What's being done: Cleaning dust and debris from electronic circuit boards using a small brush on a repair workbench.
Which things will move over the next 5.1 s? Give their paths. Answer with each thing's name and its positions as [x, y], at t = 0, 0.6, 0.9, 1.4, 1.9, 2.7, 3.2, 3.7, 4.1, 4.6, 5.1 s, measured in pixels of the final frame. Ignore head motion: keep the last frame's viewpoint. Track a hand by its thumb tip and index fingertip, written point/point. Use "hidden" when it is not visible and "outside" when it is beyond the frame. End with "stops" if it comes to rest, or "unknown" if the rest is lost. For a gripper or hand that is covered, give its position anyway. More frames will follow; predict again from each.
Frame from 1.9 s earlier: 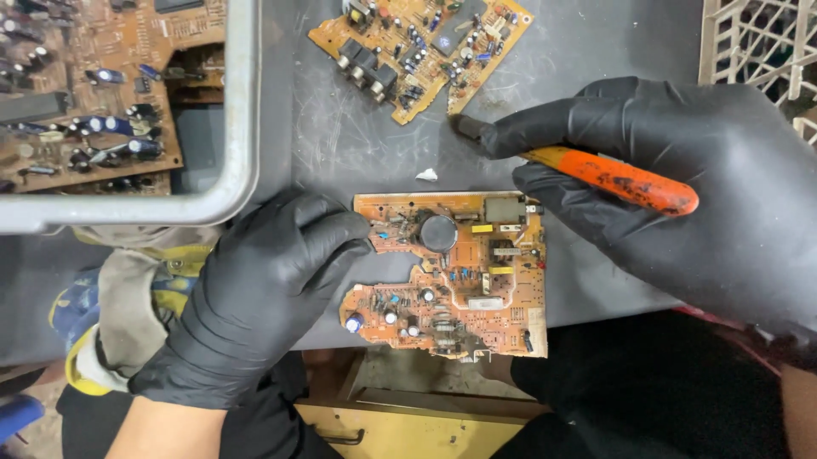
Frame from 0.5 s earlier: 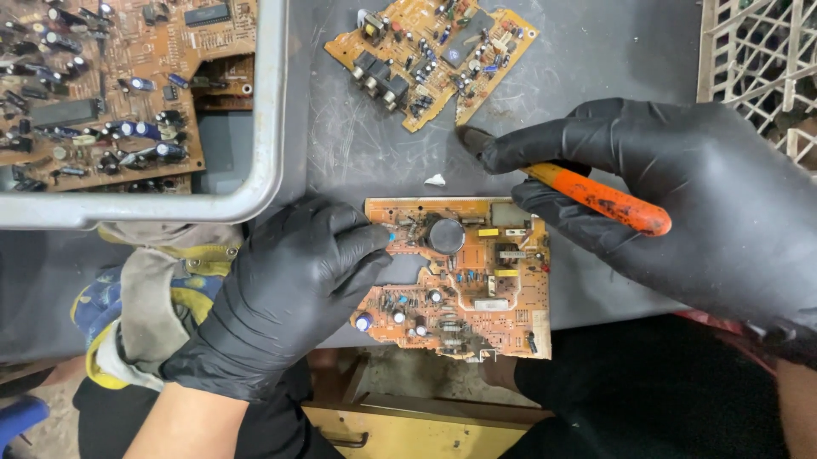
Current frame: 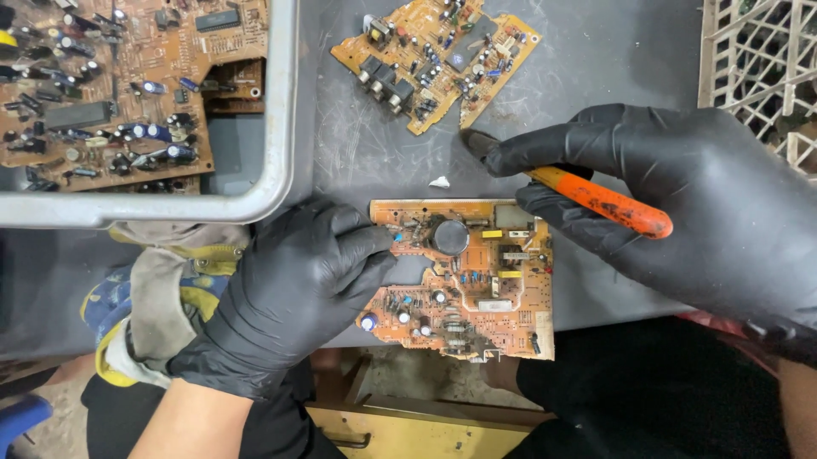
orange-handled brush: [564, 184] [563, 185] [565, 185] [562, 178] [565, 173] [571, 169] stops
left hand: [392, 252]/[392, 237] [391, 258]/[394, 241] [381, 233]/[391, 225] [371, 234]/[409, 231] [384, 232]/[404, 224] [376, 249]/[400, 234] [406, 242]/[384, 239] [402, 233]/[373, 245] [396, 231]/[376, 247] [398, 226]/[357, 267] [393, 230]/[406, 231]
right hand: [545, 207]/[505, 159] [544, 213]/[499, 166] [544, 210]/[499, 163] [540, 211]/[498, 154] [529, 202]/[493, 151] [533, 199]/[498, 149] [531, 199]/[500, 151] [532, 193]/[502, 148] stops

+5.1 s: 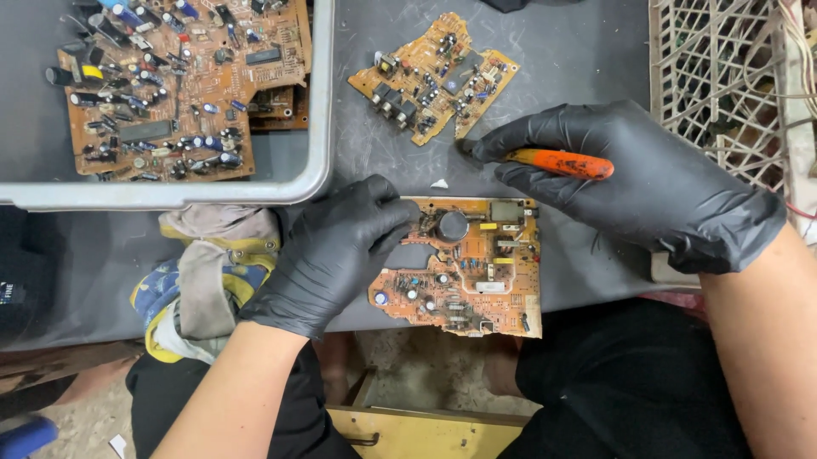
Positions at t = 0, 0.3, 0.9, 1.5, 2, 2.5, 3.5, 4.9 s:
orange-handled brush: [536, 157] [538, 157] [537, 157] [536, 158] [539, 159] [543, 160] [543, 147] [545, 175]
left hand: [399, 223]/[410, 223] [389, 231]/[413, 227] [401, 220]/[399, 222] [397, 227]/[395, 229] [393, 230]/[392, 236] [399, 229]/[398, 234] [399, 234]/[407, 202] [410, 255]/[428, 183]
right hand: [507, 180]/[482, 148] [508, 178]/[484, 149] [505, 177]/[482, 151] [506, 176]/[483, 150] [509, 181]/[486, 155] [514, 179]/[490, 151] [500, 145]/[487, 135] [518, 174]/[515, 164]

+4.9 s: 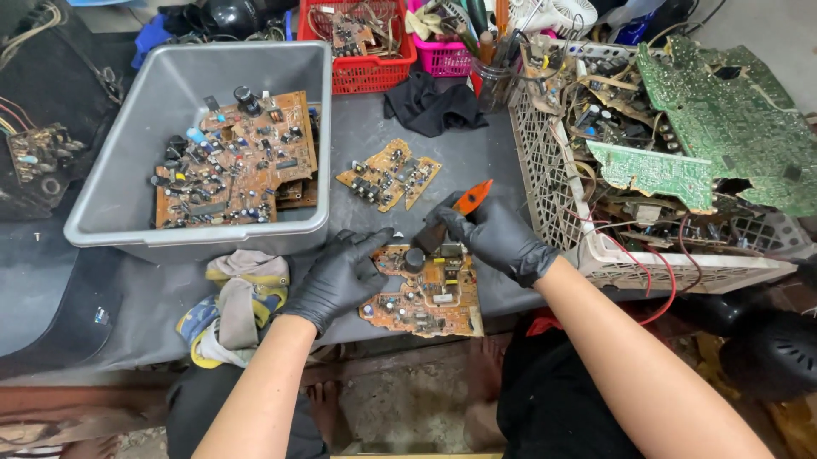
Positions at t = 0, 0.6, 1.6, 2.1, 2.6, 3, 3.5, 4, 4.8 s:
orange-handled brush: [454, 213] [456, 203] [470, 202] [465, 204] [464, 210] [457, 219] [459, 212] [443, 214] [451, 213]
left hand: [383, 280]/[391, 231] [379, 290]/[383, 243] [381, 299]/[365, 241] [376, 297]/[368, 242] [377, 297]/[371, 242] [375, 296]/[370, 249] [374, 295]/[372, 248] [373, 292]/[372, 249] [394, 277]/[386, 230]
right hand: [439, 213]/[438, 209] [430, 211]/[431, 210] [452, 202]/[451, 200] [449, 203]/[450, 200] [448, 208]/[451, 209] [443, 219]/[446, 219] [439, 206]/[435, 206] [420, 209]/[423, 210] [431, 206]/[419, 201]

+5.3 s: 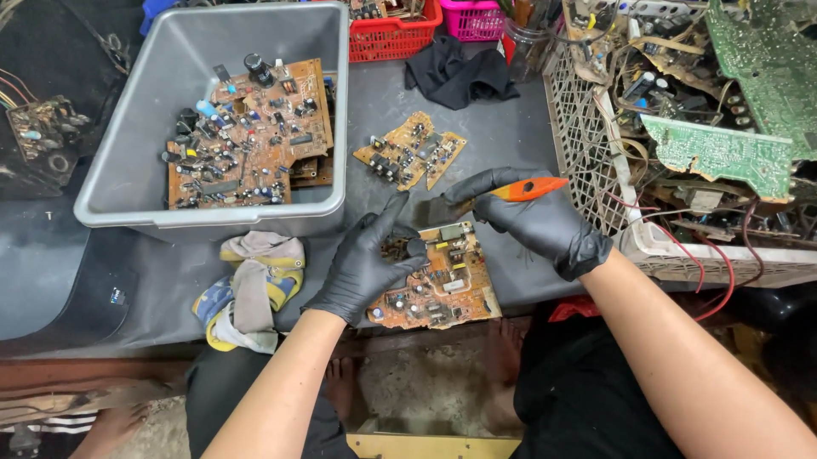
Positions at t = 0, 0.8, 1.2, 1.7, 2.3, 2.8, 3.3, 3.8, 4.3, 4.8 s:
orange-handled brush: [489, 198] [460, 216] [464, 206] [464, 207] [461, 206] [464, 202] [466, 203] [465, 201] [463, 209] [468, 205]
right hand: [469, 198]/[452, 187] [445, 204]/[443, 214] [449, 197]/[446, 212] [447, 197]/[449, 217] [444, 193]/[446, 215] [447, 195]/[449, 218] [446, 194]/[451, 220] [444, 201]/[449, 225] [444, 203]/[442, 216] [451, 199]/[449, 212]

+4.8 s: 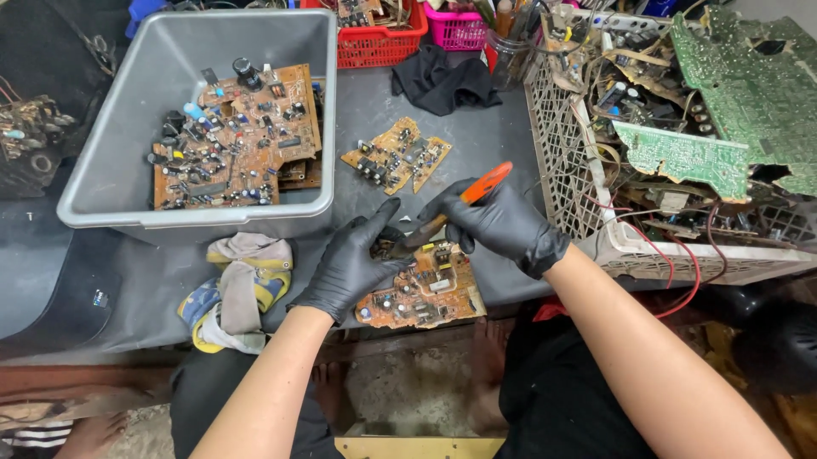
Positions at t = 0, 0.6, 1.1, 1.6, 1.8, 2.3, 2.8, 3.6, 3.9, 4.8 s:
orange-handled brush: [454, 207] [452, 202] [456, 201] [445, 208] [447, 209] [445, 209] [445, 211] [447, 217] [447, 217] [454, 251]
right hand: [438, 200]/[436, 213] [437, 196]/[434, 208] [438, 195]/[437, 209] [428, 198]/[423, 207] [434, 202]/[430, 209] [425, 198]/[427, 216] [426, 205]/[420, 213] [431, 203]/[432, 219] [430, 206]/[429, 218] [438, 252]/[426, 250]

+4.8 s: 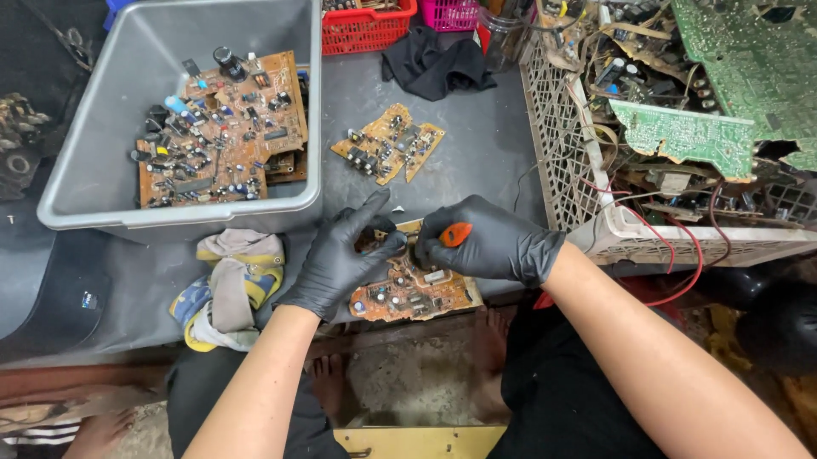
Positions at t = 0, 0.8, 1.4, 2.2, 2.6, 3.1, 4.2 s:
orange-handled brush: [444, 242] [434, 269] [442, 262] [471, 266] [478, 257] [491, 229] [504, 210]
broken brown circuit board with large black capacitor: [411, 270] [402, 264] [396, 264] [401, 263] stops
right hand: [429, 245]/[416, 242] [402, 265]/[403, 273] [417, 256]/[425, 278] [445, 260]/[452, 276] [454, 251]/[457, 262] [466, 224]/[468, 243] [475, 192]/[474, 220]

